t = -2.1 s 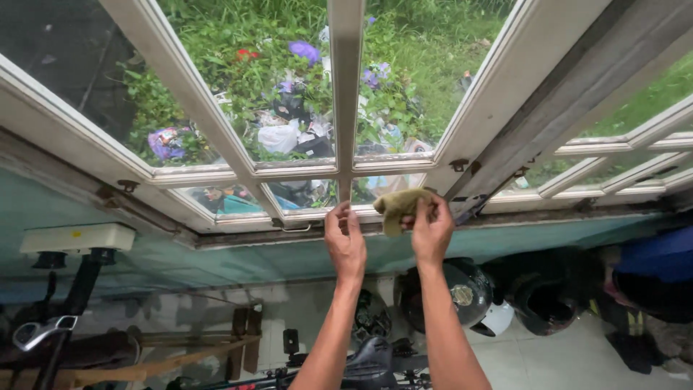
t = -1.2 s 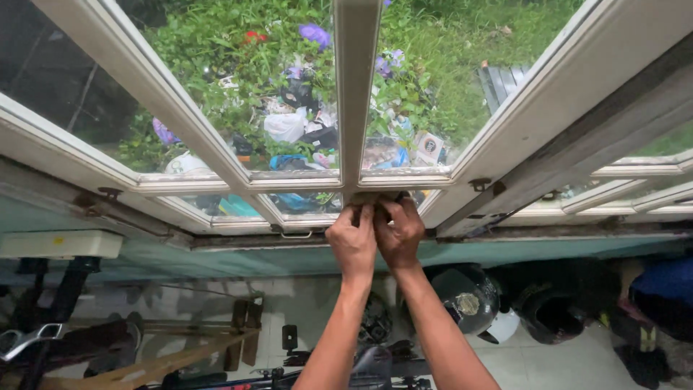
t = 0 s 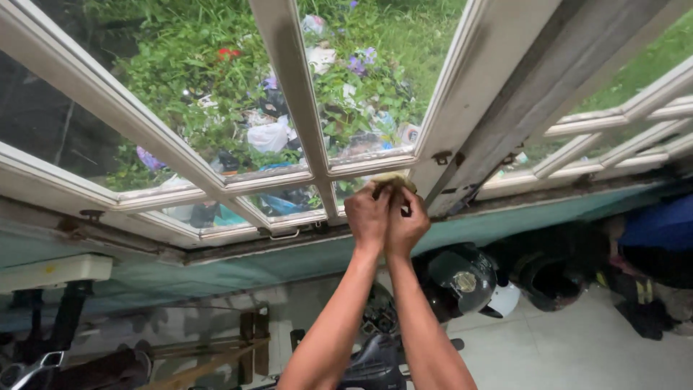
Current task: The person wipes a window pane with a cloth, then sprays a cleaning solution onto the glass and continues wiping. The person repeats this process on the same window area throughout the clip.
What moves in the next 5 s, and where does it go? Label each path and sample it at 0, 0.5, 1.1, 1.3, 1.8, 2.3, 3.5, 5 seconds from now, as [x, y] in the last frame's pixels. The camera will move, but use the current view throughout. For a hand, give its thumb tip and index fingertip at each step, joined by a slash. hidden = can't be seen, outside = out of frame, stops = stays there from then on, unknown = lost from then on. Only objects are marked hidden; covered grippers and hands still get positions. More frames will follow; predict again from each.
yellow-green cleaning cloth: [390, 184] [400, 180] [382, 208] [354, 213] [353, 183] [347, 210] [353, 184] [382, 176]
left hand: [391, 184]/[385, 191] [398, 178]/[395, 189] [380, 208]/[377, 219] [345, 213]/[347, 228] [340, 188]/[340, 186] [343, 220]/[347, 223] [344, 193]/[347, 201] [370, 181]/[371, 189]
right hand: [400, 195]/[400, 189] [408, 189]/[411, 184] [384, 218]/[391, 211] [353, 221]/[355, 215] [357, 186]/[358, 184] [351, 211]/[350, 209] [359, 188]/[364, 180] [396, 182]/[398, 175]

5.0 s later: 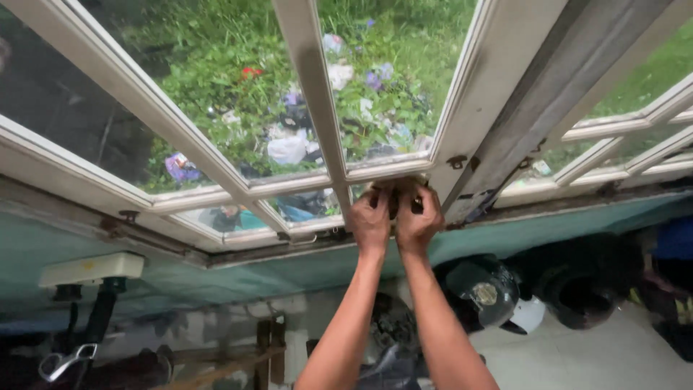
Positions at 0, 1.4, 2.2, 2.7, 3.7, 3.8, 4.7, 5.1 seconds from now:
yellow-green cleaning cloth: [396, 186] [386, 208] [394, 210] [369, 195] [410, 230] [407, 239] [378, 269] [391, 275]
left hand: [384, 191]/[385, 199] [376, 208]/[375, 216] [390, 214]/[391, 222] [355, 200]/[360, 207] [399, 227]/[382, 228] [393, 231]/[388, 233] [354, 237]/[359, 237] [371, 249]/[368, 226]
right hand: [410, 192]/[412, 185] [391, 209]/[396, 207] [406, 213]/[410, 208] [370, 196]/[371, 192] [424, 227]/[430, 220] [420, 234]/[427, 227] [416, 241]/[408, 242] [412, 260]/[433, 226]

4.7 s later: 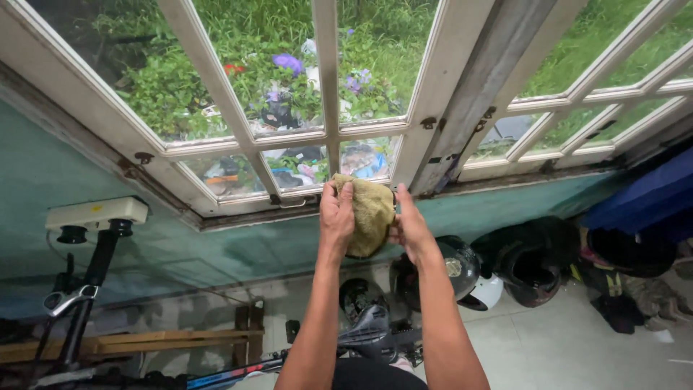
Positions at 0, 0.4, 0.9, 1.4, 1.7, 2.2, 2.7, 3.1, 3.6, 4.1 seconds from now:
yellow-green cleaning cloth: [367, 214] [378, 219] [369, 226] [395, 216] [409, 205] [401, 209] [407, 204] [410, 206] [357, 206] [273, 218]
small purple spray bottle: [447, 177] [447, 177] [447, 177] [447, 177] [447, 177] [448, 176] [449, 184] [454, 187] [438, 193] [356, 220]
left hand: [348, 183]/[352, 186] [362, 195]/[359, 178] [349, 203]/[349, 190] [391, 209]/[382, 208] [399, 203]/[398, 195] [392, 205]/[389, 203] [398, 199]/[395, 194] [400, 201]/[397, 198] [346, 203]/[342, 195] [258, 217]/[254, 214]
right hand: [400, 188]/[392, 197] [396, 204]/[413, 180] [379, 221]/[382, 207] [418, 199]/[418, 195] [468, 178]/[475, 150] [446, 182]/[456, 159] [455, 188]/[468, 162] [459, 187]/[474, 176] [461, 183]/[465, 168] [369, 181]/[346, 166]

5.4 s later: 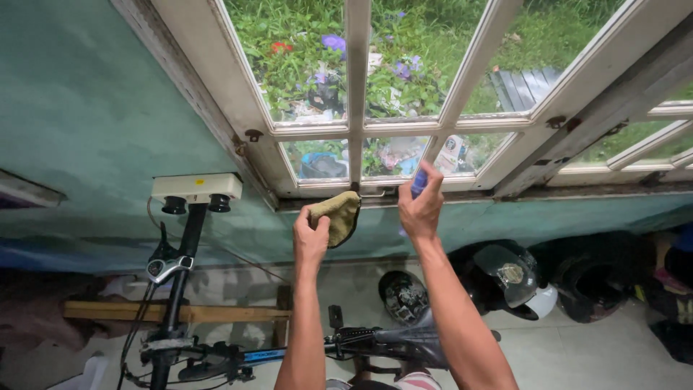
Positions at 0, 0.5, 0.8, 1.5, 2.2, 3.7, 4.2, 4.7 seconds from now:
yellow-green cleaning cloth: [338, 217] [343, 216] [341, 218] [363, 222] [474, 209] [413, 150] [384, 150] [382, 157]
small purple spray bottle: [416, 193] [435, 193] [405, 214] [431, 212] [550, 186] hidden hidden hidden
left hand: [323, 219]/[324, 208] [328, 218]/[325, 209] [328, 220]/[327, 210] [351, 224]/[349, 216] [454, 213]/[463, 201] [392, 157]/[389, 164] [363, 154]/[359, 159] [368, 169]/[365, 167]
right hand: [408, 181]/[419, 166] [430, 182]/[446, 162] [398, 207]/[405, 188] [421, 213]/[446, 187] [554, 181]/[573, 171] [406, 170]/[426, 153] [368, 159]/[377, 153] [374, 168]/[375, 166]

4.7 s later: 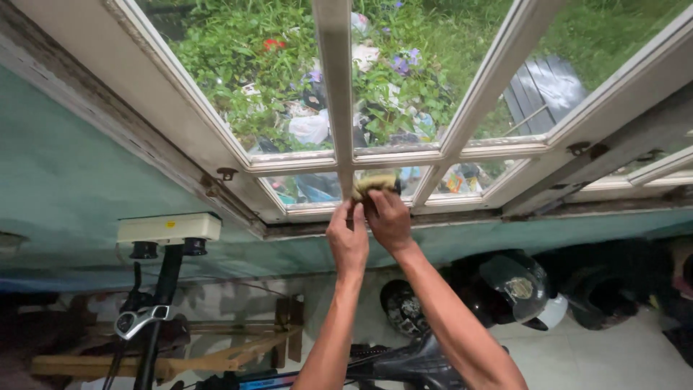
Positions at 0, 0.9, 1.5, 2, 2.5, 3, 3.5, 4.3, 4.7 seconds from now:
yellow-green cleaning cloth: [376, 185] [385, 205] [383, 201] [373, 193] [377, 178] [423, 183] [432, 179] [415, 200] [373, 201]
left hand: [359, 203]/[356, 199] [337, 225]/[343, 220] [327, 234]/[334, 228] [338, 219]/[345, 214] [361, 208]/[359, 186] [426, 190]/[426, 174] [434, 186]/[432, 185] [426, 204]/[416, 216] [362, 208]/[362, 209]
right hand: [367, 197]/[368, 195] [380, 217]/[382, 215] [382, 211]/[381, 205] [365, 201]/[364, 204] [372, 194]/[367, 181] [426, 194]/[443, 189] [441, 191]/[445, 187] [426, 206]/[430, 201] [370, 204]/[371, 201]

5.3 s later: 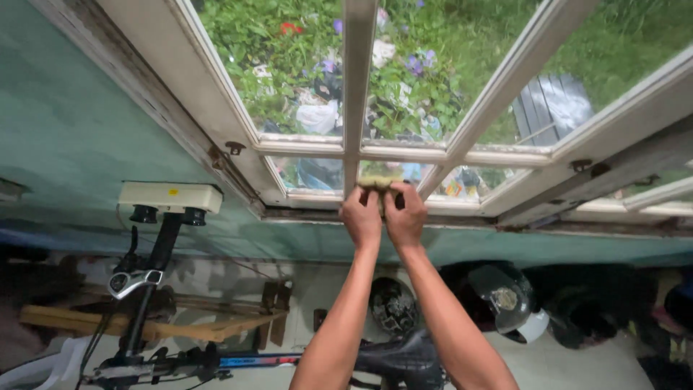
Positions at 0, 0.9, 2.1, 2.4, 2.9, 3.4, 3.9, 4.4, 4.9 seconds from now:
yellow-green cleaning cloth: [378, 185] [431, 189] [416, 207] [398, 201] [373, 177] [429, 181] [408, 210] [397, 238] [377, 241]
left hand: [374, 191]/[370, 193] [423, 177]/[424, 176] [411, 195]/[407, 209] [390, 198]/[391, 210] [362, 177]/[364, 179] [420, 171]/[422, 169] [403, 196]/[403, 197] [373, 219]/[359, 203] [365, 234]/[359, 207]
right hand: [387, 191]/[390, 185] [440, 190]/[447, 189] [421, 203]/[427, 201] [402, 202]/[404, 197] [379, 177]/[384, 172] [438, 181]/[444, 177] [414, 205]/[420, 201] [419, 230]/[438, 208] [404, 239]/[412, 207]

